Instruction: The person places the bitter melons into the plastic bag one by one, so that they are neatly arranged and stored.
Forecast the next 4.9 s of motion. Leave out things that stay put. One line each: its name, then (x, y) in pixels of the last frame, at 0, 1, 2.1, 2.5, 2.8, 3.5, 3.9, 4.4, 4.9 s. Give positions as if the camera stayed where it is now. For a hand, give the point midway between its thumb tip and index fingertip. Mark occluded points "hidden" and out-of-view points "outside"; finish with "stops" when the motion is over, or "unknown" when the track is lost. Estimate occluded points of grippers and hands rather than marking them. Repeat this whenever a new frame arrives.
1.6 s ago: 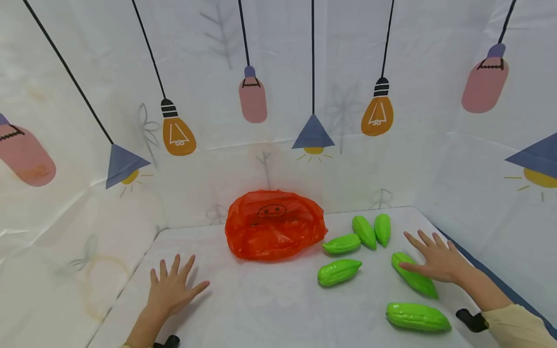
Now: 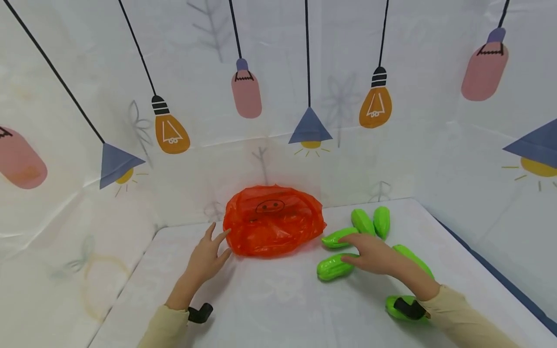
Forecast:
green bitter melon: (337, 267) (335, 266) (324, 263) (304, 246) (289, 233) (267, 227) (260, 225) (252, 227) (252, 229)
left hand: (229, 243) (249, 228) (231, 225) (234, 222) (234, 220) (230, 223) stops
right hand: (343, 255) (336, 266) (323, 265) (304, 248) (290, 234) (268, 226) (261, 224) (254, 226) (253, 229)

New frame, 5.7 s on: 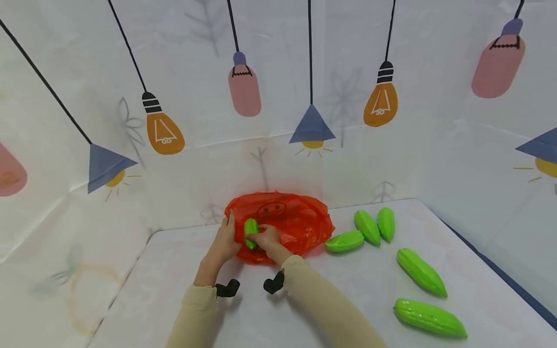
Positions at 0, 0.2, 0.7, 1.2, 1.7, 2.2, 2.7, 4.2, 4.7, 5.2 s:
right hand: (251, 234) (252, 234) (254, 232) (261, 229) (279, 225) (318, 221) (350, 227) (345, 235) (342, 237) (346, 229)

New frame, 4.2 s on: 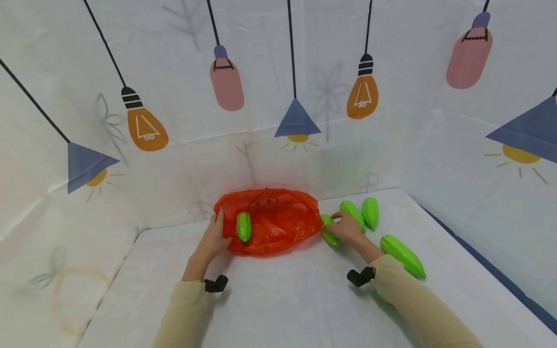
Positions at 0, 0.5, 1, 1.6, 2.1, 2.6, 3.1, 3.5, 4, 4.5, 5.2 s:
green bitter melon: (330, 230) (330, 231) (333, 225) (315, 209) (289, 214) (273, 218) (264, 219) (262, 219) stops
right hand: (331, 225) (328, 228) (332, 220) (317, 204) (289, 209) (273, 212) (265, 213) (264, 215) stops

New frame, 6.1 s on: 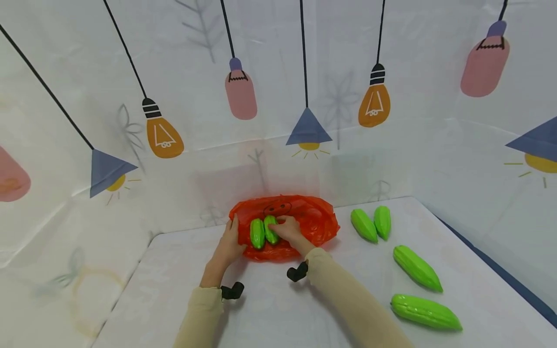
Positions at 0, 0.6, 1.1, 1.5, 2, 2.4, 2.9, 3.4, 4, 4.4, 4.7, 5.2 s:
green bitter melon: (426, 312) (426, 312) (426, 312) (426, 312) (426, 312) (427, 315) (410, 309) (385, 296) (358, 293) (357, 292) (353, 294) (347, 297)
right hand: (273, 224) (276, 224) (286, 239) (336, 253) (407, 288) (431, 314) (409, 310) (380, 300) (360, 301) (357, 290) (353, 300) (343, 298)

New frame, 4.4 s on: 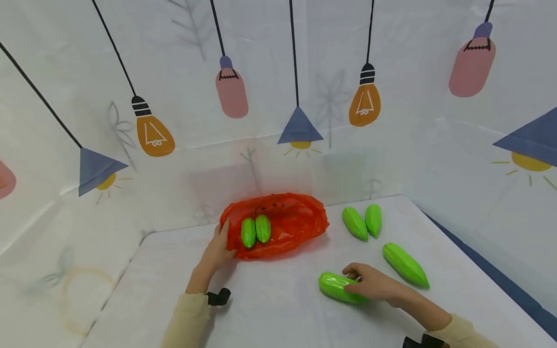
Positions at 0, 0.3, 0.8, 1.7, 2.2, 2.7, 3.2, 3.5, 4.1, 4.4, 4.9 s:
green bitter melon: (346, 289) (342, 291) (335, 294) (306, 266) (288, 235) (279, 220) (279, 220) (278, 220) (275, 224) stops
right hand: (345, 287) (341, 297) (332, 295) (302, 259) (289, 229) (281, 216) (280, 215) (278, 216) (275, 220) stops

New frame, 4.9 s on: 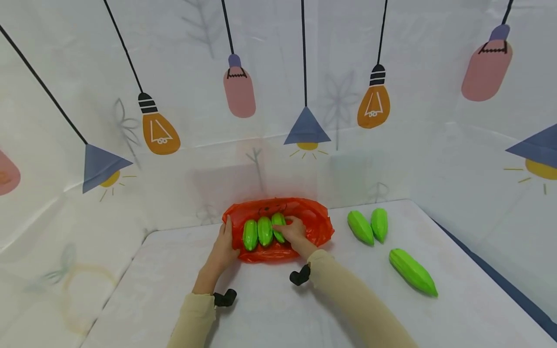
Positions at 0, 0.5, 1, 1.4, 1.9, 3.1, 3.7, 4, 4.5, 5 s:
green bitter melon: (413, 272) (413, 272) (413, 272) (413, 272) (413, 272) (413, 272) (408, 272) (398, 272) (389, 276) (367, 274)
right hand: (280, 224) (281, 223) (280, 221) (281, 219) (314, 219) (416, 258) (414, 274) (403, 279) (387, 272) (364, 272)

